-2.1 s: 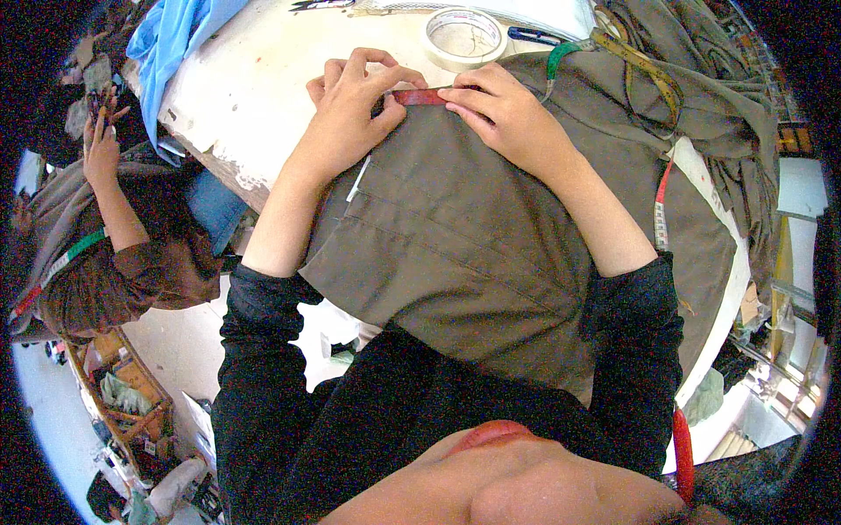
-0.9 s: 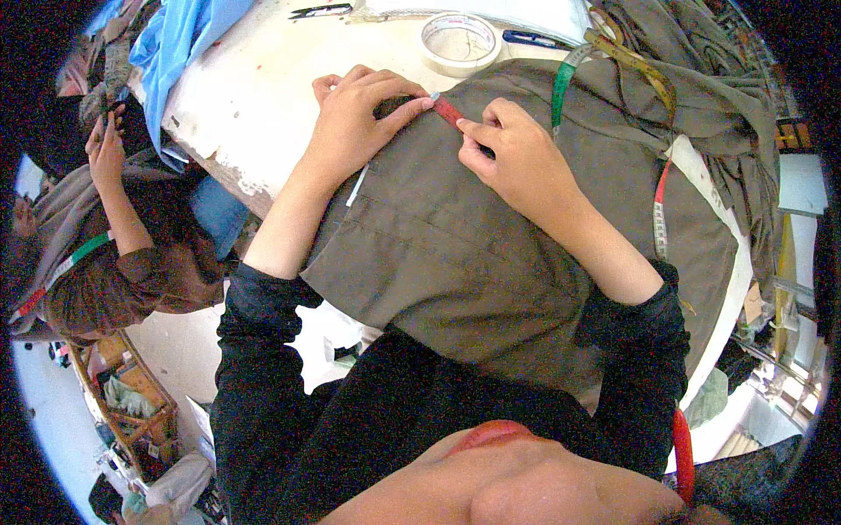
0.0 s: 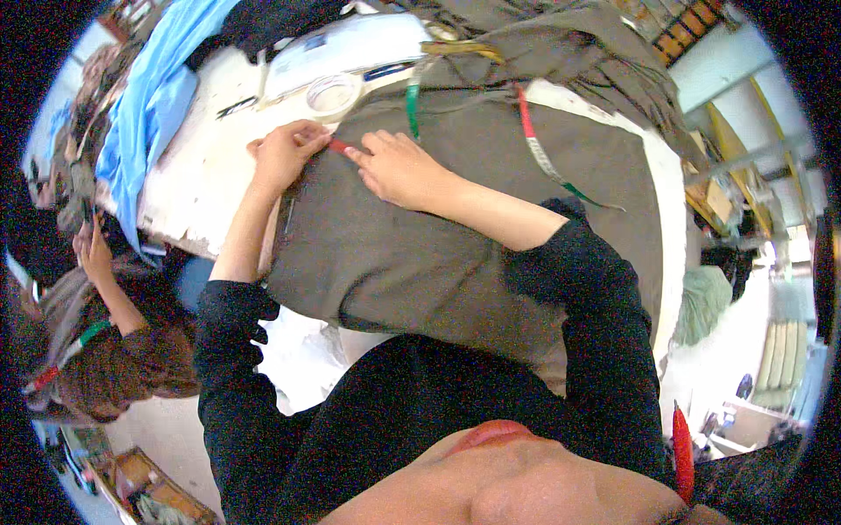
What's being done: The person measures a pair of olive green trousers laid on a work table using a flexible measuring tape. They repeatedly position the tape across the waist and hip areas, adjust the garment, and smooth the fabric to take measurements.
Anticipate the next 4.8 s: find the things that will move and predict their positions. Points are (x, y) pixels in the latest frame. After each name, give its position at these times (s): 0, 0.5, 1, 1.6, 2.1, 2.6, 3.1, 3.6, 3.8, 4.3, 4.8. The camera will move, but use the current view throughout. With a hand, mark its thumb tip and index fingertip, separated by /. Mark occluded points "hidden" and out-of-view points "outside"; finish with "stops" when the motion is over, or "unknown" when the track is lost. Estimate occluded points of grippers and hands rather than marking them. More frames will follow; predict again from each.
multicolored measuring tape: (463, 50) (473, 59) (485, 77) (543, 122) (522, 189) (513, 188) (516, 194) (517, 191) (522, 193) (541, 204) (539, 209)
left hand: (328, 139)/(320, 138) (325, 137)/(322, 134) (321, 138)/(319, 135) (318, 136)/(314, 133) (320, 135)/(317, 133) (319, 136)/(315, 134) (311, 139)/(307, 134) (308, 139)/(305, 137) stops
right hand: (363, 171)/(356, 149) (642, 186)/(645, 178) (740, 273)/(743, 267) (654, 263)/(658, 244) (705, 265)/(710, 255) (707, 262)/(705, 265) (668, 260)/(670, 250) (666, 245)/(664, 245) (671, 252)/(671, 249) (681, 253)/(681, 245) (716, 297)/(716, 287)

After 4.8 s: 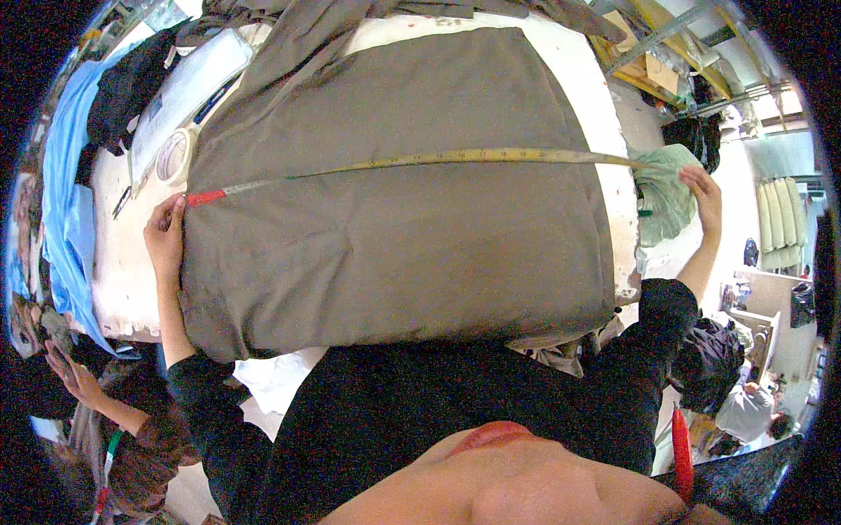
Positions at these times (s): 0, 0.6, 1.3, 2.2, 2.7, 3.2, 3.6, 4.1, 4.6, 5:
multicolored measuring tape: (414, 159) (402, 153) (399, 144) (399, 163) (393, 162) (395, 161) (398, 163) (399, 164) (399, 162) (396, 147)
left hand: (180, 200)/(180, 196) (179, 200)/(179, 195) (188, 199)/(185, 193) (168, 215)/(166, 209) (165, 215)/(164, 210) (165, 216)/(165, 211) (166, 216)/(166, 210) (169, 215)/(169, 208) (170, 214)/(170, 206) (174, 208)/(174, 201)
right hand: (686, 178)/(683, 167) (604, 153)/(601, 144) (601, 153)/(586, 140) (586, 158)/(579, 143) (590, 160)/(587, 143) (590, 159)/(587, 144) (591, 161)/(584, 147) (591, 162)/(589, 147) (585, 161)/(591, 149) (592, 149)/(592, 134)

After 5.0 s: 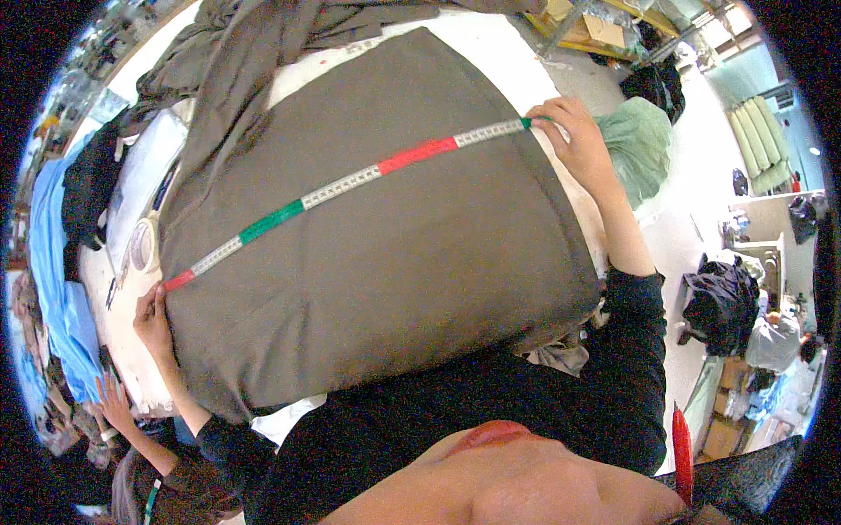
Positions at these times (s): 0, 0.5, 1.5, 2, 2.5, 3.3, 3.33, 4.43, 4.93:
multicolored measuring tape: (348, 182) (336, 158) (344, 155) (342, 164) stops
left hand: (158, 289)/(158, 283) (162, 280)/(161, 276) (164, 279)/(163, 275) (155, 283)/(153, 273) (177, 330)/(166, 323) (174, 332)/(172, 327) (175, 333)/(173, 327) (168, 323)/(170, 317) (172, 305)/(171, 304)
right hand: (537, 132)/(533, 115) (508, 110)/(519, 105) (508, 122)/(517, 114) (514, 126)/(529, 121) (532, 157)/(544, 158) (545, 168)/(559, 168) (545, 172)/(559, 172) (547, 129)/(556, 130) (546, 132)/(560, 131)

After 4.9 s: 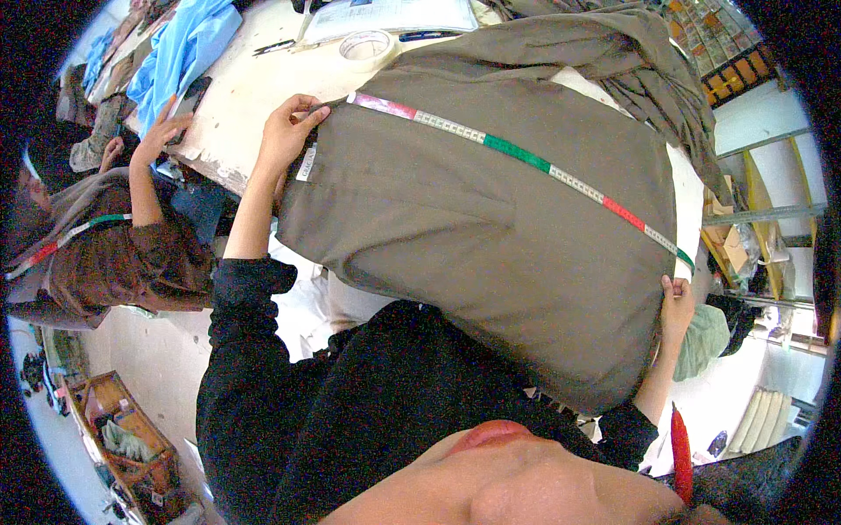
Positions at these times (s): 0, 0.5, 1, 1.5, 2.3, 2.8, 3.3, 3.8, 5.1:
multicolored measuring tape: (549, 169) (549, 169) (549, 169) (549, 169) (549, 169) (549, 169) (549, 169) (549, 169) (352, 117)
olive green trousers: (499, 217) (483, 213) (477, 215) (509, 214) (523, 223) (516, 217) (496, 219) (475, 206) (423, 179)
left hand: (327, 109)/(320, 107) (333, 101)/(329, 101) (312, 114)/(320, 108) (307, 135)/(298, 132) (301, 115)/(294, 119) (301, 115)/(293, 121) (338, 170)/(319, 153) (329, 85)/(322, 87) (318, 104)/(322, 103)
right hand: (665, 277)/(670, 284) (509, 136)/(517, 130) (426, 105)/(440, 94) (682, 258)/(686, 263) (650, 291)/(653, 301) (648, 291)/(651, 302) (640, 298)/(653, 296) (476, 112)/(487, 111) (338, 104)/(353, 111)

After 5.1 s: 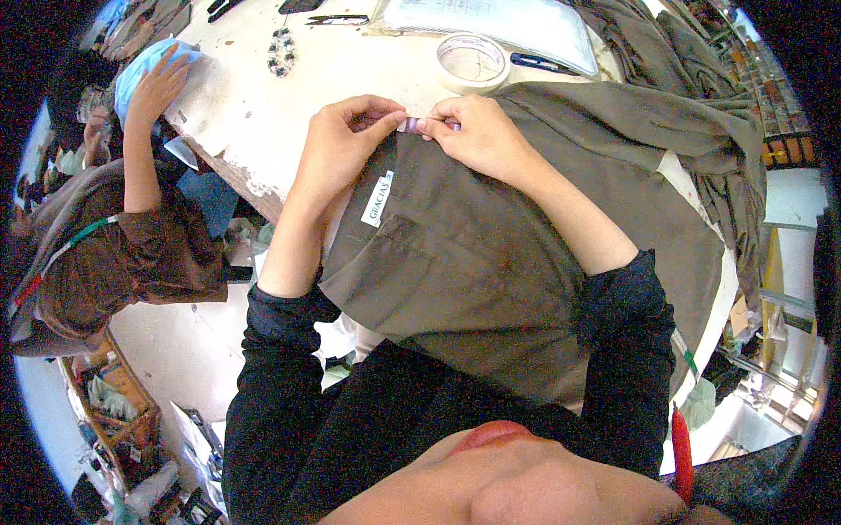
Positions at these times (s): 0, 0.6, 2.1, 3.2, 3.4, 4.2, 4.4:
multicolored measuring tape: (418, 126) (439, 130) (435, 128) (452, 132) (455, 135) (483, 172) (571, 258)
left hand: (393, 117)/(395, 114) (398, 124)/(397, 114) (390, 128)/(421, 108) (394, 130)/(429, 111) (407, 128)/(430, 113) (414, 115)/(415, 103) (410, 111)/(411, 98)
right hand: (420, 126)/(433, 135) (463, 127)/(467, 127) (466, 124)/(460, 112) (479, 153)/(472, 134) (479, 156)/(486, 156) (518, 210)/(509, 182) (610, 315)/(600, 297)

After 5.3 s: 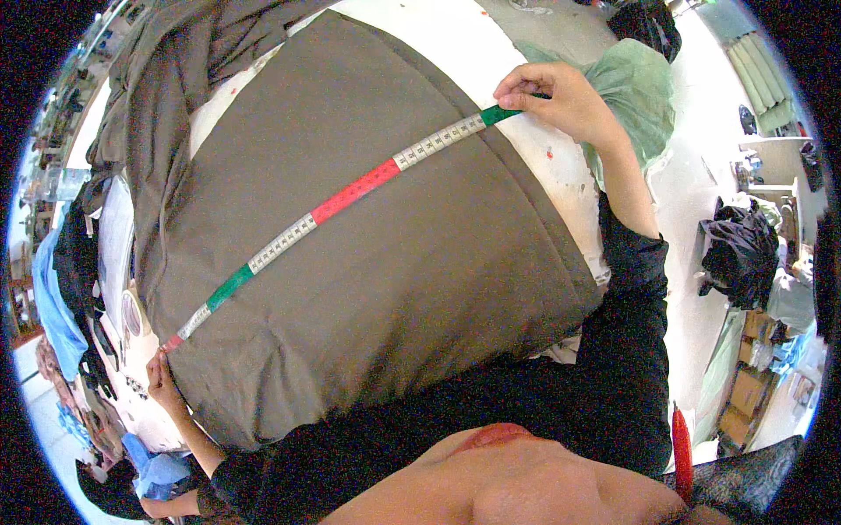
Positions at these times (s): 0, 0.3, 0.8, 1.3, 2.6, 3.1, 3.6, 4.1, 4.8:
multicolored measuring tape: (309, 220) (306, 221) (307, 220) (310, 220) (297, 218) (287, 204) (306, 196) (367, 210) (359, 235)
olive green trousers: (361, 243) (361, 243) (361, 243) (361, 243) (361, 243) (322, 242) (301, 295) (344, 268) (343, 256)
left hand: (163, 356)/(160, 348) (163, 356)/(159, 348) (162, 356)/(160, 350) (162, 356)/(159, 348) (154, 368)/(154, 365) (163, 355)/(159, 354) (140, 278)/(126, 266) (347, 83)/(354, 66) (329, 130)/(311, 86)
right hand: (504, 101)/(501, 98) (503, 93)/(499, 92) (504, 94)/(501, 93) (507, 97)/(505, 96) (489, 120)/(499, 108) (494, 110)/(496, 94) (571, 105)/(557, 90) (495, 193)/(513, 187) (511, 207)/(489, 174)

